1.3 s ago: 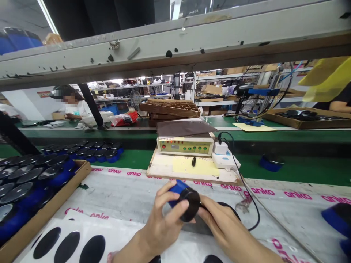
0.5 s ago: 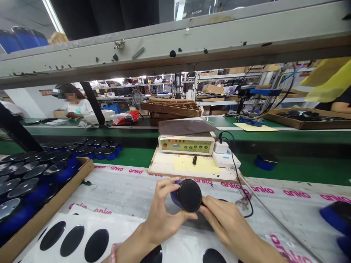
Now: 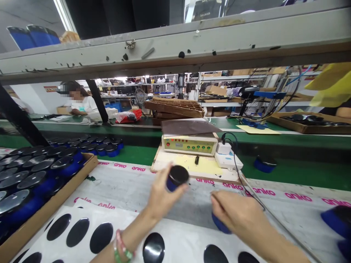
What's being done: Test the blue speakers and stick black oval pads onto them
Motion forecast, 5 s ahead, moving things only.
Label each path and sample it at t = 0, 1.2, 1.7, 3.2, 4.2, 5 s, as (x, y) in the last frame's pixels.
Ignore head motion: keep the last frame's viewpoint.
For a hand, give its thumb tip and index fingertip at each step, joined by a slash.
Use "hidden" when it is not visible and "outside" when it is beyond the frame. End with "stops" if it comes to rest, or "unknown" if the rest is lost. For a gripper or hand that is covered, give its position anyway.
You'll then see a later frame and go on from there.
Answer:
blue speaker with black top: (177, 178) (159, 178) stops
blue speaker with black top: (220, 221) (192, 204) (205, 208) (192, 180) (178, 179) (176, 179)
blue speaker with black top: (264, 164) (264, 164) (264, 164) (249, 159) (252, 195) (233, 187)
black test cable with plug: (245, 188) (249, 197) (254, 204) (246, 196) (256, 169) (275, 175)
left hand: (183, 186)/(171, 162) (196, 205)/(189, 184) (206, 224)/(220, 222) (199, 193)/(189, 174) (182, 190)/(177, 173) (216, 175)/(222, 164)
right hand: (215, 198)/(217, 205) (215, 213)/(228, 236) (218, 218)/(213, 223) (244, 160)/(249, 159) (237, 188)/(259, 189) (272, 203)/(261, 212)

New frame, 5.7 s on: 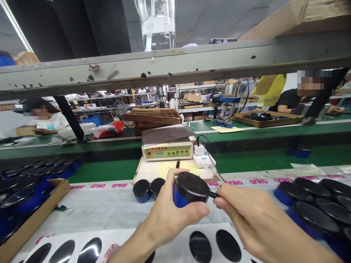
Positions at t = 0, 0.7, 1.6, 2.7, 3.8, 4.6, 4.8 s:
blue speaker with black top: (191, 191) hidden (180, 189) (169, 177) stops
blue speaker with black top: hidden hidden hidden (232, 170) (78, 114) (93, 103) (106, 121)
black test cable with plug: (219, 175) (228, 224) (249, 224) (219, 167) (184, 148) (181, 151) (183, 156)
right hand: (218, 199)/(226, 215) outside outside (244, 185)/(254, 181) (157, 174)/(147, 186) (171, 198)/(154, 188) (169, 201)/(161, 195)

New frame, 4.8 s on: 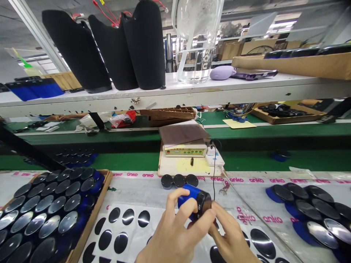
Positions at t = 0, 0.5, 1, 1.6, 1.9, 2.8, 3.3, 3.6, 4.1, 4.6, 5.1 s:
blue speaker with black top: (195, 202) (170, 200) (163, 194) stops
blue speaker with black top: hidden hidden (242, 186) (190, 198) (185, 203) (198, 201) (198, 211) (180, 197) (182, 196) (176, 191) (176, 191)
blue speaker with black top: hidden hidden hidden hidden hidden hidden hidden hidden (299, 219) (195, 200) (189, 206)
black test cable with plug: (214, 186) (226, 187) (227, 175) (219, 183) (223, 186) (218, 189) (226, 195) (236, 191) (246, 195) (229, 183) (225, 192)
left hand: (193, 216)/(212, 212) (171, 202)/(170, 189) (184, 195)/(183, 189) (180, 189)/(191, 183) (172, 182)/(190, 185) (198, 218)/(213, 208) (204, 230)/(205, 194) (182, 204)/(185, 187) (193, 198)/(193, 192) (183, 190)/(202, 196) (177, 187)/(196, 193)
right hand: (209, 217)/(203, 212) (256, 197)/(251, 205) (241, 188)/(249, 182) (210, 202)/(209, 211) (208, 207)/(221, 224) (212, 213)/(207, 217) (209, 222)/(205, 225) (240, 205)/(236, 211) (287, 211)/(299, 217) (232, 204)/(233, 221) (213, 218)/(226, 238)

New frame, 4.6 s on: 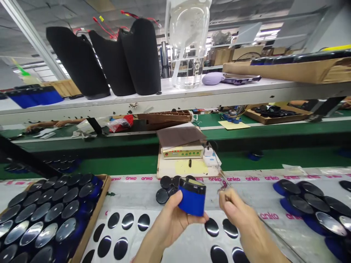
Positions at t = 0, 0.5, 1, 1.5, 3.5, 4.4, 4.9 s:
blue speaker with black top: (191, 197) (186, 204) (185, 212) (194, 205) hidden hidden (188, 192)
blue speaker with black top: hidden hidden hidden hidden (199, 193) (202, 210) (210, 210)
black test cable with plug: (222, 180) (219, 188) (224, 187) (221, 185) (216, 176) (220, 190) (227, 192)
left hand: (180, 188)/(198, 193) (174, 187)/(193, 191) (177, 198)/(194, 203) (210, 227)/(192, 183) (193, 186)/(196, 178) (212, 229)/(207, 194) (204, 224)/(224, 226)
right hand: (225, 198)/(227, 215) (209, 213)/(221, 231) (207, 214)/(220, 232) (209, 207)/(206, 214) (224, 189)/(224, 206) (217, 213)/(214, 220) (223, 225)/(215, 222)

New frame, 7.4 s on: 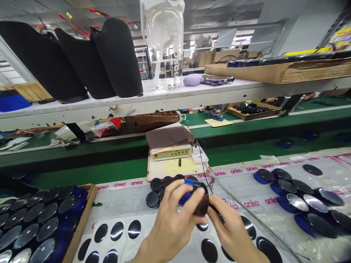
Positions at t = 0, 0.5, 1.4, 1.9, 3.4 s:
blue speaker with black top: (156, 184) (156, 184) (158, 186) (148, 184) (109, 197)
black test cable with plug: (208, 183) (211, 189) (204, 175) (199, 171) (193, 166)
left hand: (201, 214)/(200, 190) (201, 223)/(209, 206) (162, 187)/(161, 179) (154, 187)/(147, 174) (157, 201)/(152, 186)
right hand: (209, 207)/(200, 205) (208, 220)/(200, 217) (198, 192)/(203, 196) (161, 185)/(159, 176) (158, 182)/(161, 179)

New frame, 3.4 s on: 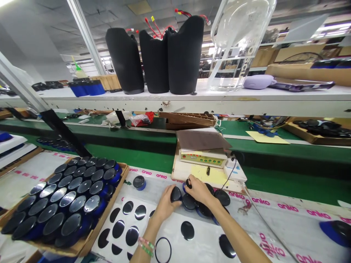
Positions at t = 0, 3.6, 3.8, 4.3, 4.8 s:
blue speaker with black top: (175, 194) (145, 193) stops
blue speaker with black top: hidden (219, 208) (217, 213) (220, 215) (229, 216)
black test cable with plug: (228, 180) hidden (255, 207) (276, 210) (248, 204)
left hand: (180, 201)/(177, 184) (216, 204)/(225, 203) (223, 223)/(222, 201) (231, 225)/(215, 193) (225, 228)/(255, 235)

